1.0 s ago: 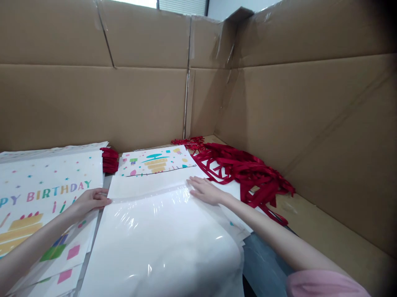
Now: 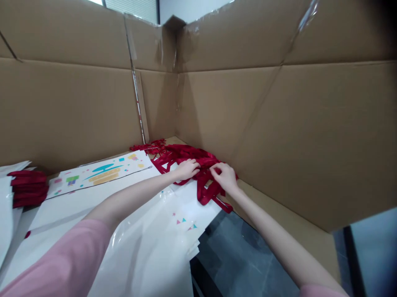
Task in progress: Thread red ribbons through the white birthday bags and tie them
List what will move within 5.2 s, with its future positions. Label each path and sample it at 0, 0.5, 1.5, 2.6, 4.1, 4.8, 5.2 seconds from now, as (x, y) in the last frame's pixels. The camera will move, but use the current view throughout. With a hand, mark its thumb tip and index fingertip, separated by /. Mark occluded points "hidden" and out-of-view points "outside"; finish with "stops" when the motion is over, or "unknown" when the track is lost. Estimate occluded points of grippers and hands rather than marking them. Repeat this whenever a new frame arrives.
red ribbon: hidden hidden (98, 196) (106, 204) (127, 214) (109, 229) (108, 229)
thin metal threading rod: (99, 183) (99, 183) (99, 183) (99, 183) (94, 174) outside outside
left hand: (200, 170)/(200, 169) (201, 164)/(199, 167) (90, 167)/(89, 176) (20, 235)/(5, 249) (94, 175)/(95, 176) outside outside
right hand: (213, 168)/(211, 171) (219, 165)/(220, 163) (106, 177)/(103, 164) (195, 148)/(196, 142) (100, 178)/(108, 179) (64, 197)/(78, 194) (64, 198)/(78, 195)

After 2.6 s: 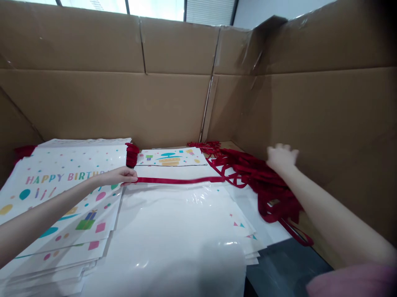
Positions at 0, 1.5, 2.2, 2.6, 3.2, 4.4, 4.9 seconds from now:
red ribbon: (180, 181) (205, 193) (194, 198) (193, 198) (195, 198) (202, 199) (175, 208)
thin metal threading rod: (171, 166) (165, 155) (101, 178) (104, 182) (108, 193) (55, 208) outside
left hand: (139, 180)/(130, 185) (168, 157)/(167, 158) (91, 182)/(91, 184) (92, 187)/(92, 190) (100, 193)/(99, 203) (145, 176)/(143, 180) (127, 175)/(125, 179)
right hand: (267, 157)/(268, 151) (189, 159)/(189, 162) (170, 165)/(172, 166) (171, 166)/(173, 167) (171, 171)/(168, 169) (151, 175)/(153, 180) (149, 188)/(150, 196)

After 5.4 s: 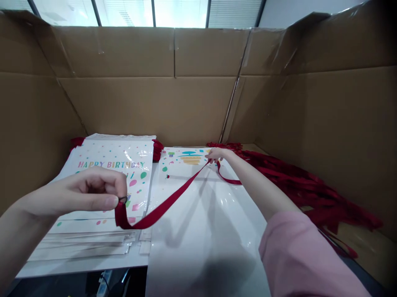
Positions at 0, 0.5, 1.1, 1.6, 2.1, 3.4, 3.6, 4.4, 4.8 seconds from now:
white birthday bag: (205, 235) (205, 235) (205, 223) stops
red ribbon: (180, 191) (158, 171) (163, 186) (165, 186) (165, 187) (161, 179) (162, 180) (162, 187) (162, 183)
thin metal threading rod: (91, 183) (89, 174) (130, 155) (132, 156) (129, 156) (137, 152) (135, 155) (137, 156) (136, 162)
right hand: (202, 158)/(208, 162) (169, 144)/(167, 138) (167, 171)/(166, 173) (170, 172)/(171, 175) (167, 174)/(170, 176) (170, 171)/(171, 173) (171, 171)/(170, 174) (171, 172)/(168, 174) (169, 169)/(171, 171)

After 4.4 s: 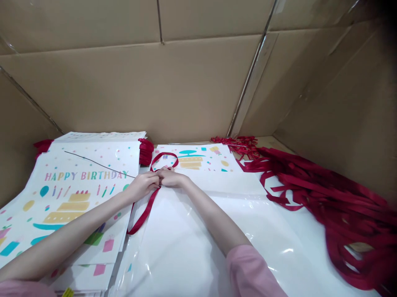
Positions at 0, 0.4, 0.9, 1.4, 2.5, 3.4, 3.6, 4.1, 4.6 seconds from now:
white birthday bag: (203, 246) (204, 246) (204, 247) (205, 247) (207, 247) (207, 250) (207, 249) (210, 261) (213, 269)
red ribbon: (149, 206) (147, 202) (143, 193) (151, 180) (149, 180) (156, 168) (158, 160) (158, 159) (156, 164)
thin metal threading rod: (110, 169) (109, 178) (113, 182) (115, 172) (120, 171) (141, 175) hidden hidden hidden
left hand: (157, 183)/(157, 188) (156, 184)/(152, 187) (154, 187)/(152, 181) (155, 183)/(154, 176) (107, 166)/(105, 161) (134, 178)/(136, 172) (150, 188)/(154, 181) (169, 202)/(175, 192) (171, 210)/(177, 192)
right hand: (161, 183)/(158, 185) (159, 180)/(161, 183) (159, 178)/(161, 182) (158, 179)/(160, 182) (160, 179)/(161, 182) (160, 176)/(161, 179) (160, 176)/(160, 181) (161, 176)/(159, 181) (248, 182)/(250, 188)

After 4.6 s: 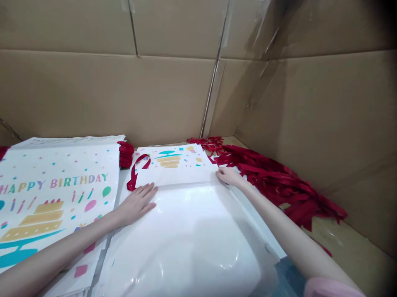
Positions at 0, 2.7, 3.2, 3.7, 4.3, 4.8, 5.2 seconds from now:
white birthday bag: (189, 239) (190, 233) (195, 254) (183, 250) stops
red ribbon: (138, 163) hidden hidden (274, 163) (200, 193) (194, 193) (193, 193)
thin metal threading rod: hidden hidden hidden (266, 127) (133, 183) (116, 190) (102, 195)
left hand: (154, 204)/(158, 188) (155, 203)/(159, 187) (161, 216)/(172, 203) (147, 195)/(151, 190) (185, 162)/(180, 169) (183, 169)/(174, 176) (174, 168)/(171, 174)

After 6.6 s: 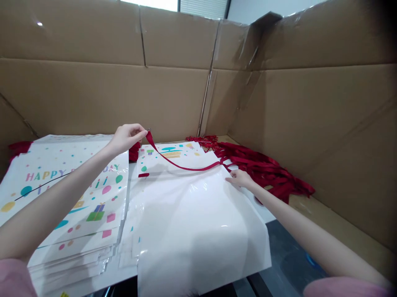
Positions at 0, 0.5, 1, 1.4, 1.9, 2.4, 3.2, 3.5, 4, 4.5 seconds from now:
white birthday bag: (198, 219) (282, 170) (236, 193) (226, 226) (220, 211) (199, 203) (196, 203) stops
red ribbon: (183, 167) (171, 137) (106, 192) (106, 197) (140, 173) (136, 159) (136, 160) stops
thin metal threading rod: (74, 172) (36, 156) outside outside (50, 182) (76, 153) stops
left hand: (148, 133)/(146, 138) (105, 112)/(107, 117) (76, 131)/(81, 133) (93, 143)/(94, 147) (128, 138)/(125, 144) (125, 130)/(122, 136) (123, 130)/(121, 135) (124, 130)/(122, 136) (124, 130)/(122, 136) (127, 132)/(124, 138)
right hand: (227, 179)/(233, 181) (257, 67)/(260, 66) (157, 190)/(158, 185) (178, 218)/(170, 192) (163, 198)/(160, 186) (151, 180)/(146, 179) (149, 176)/(148, 178) stops

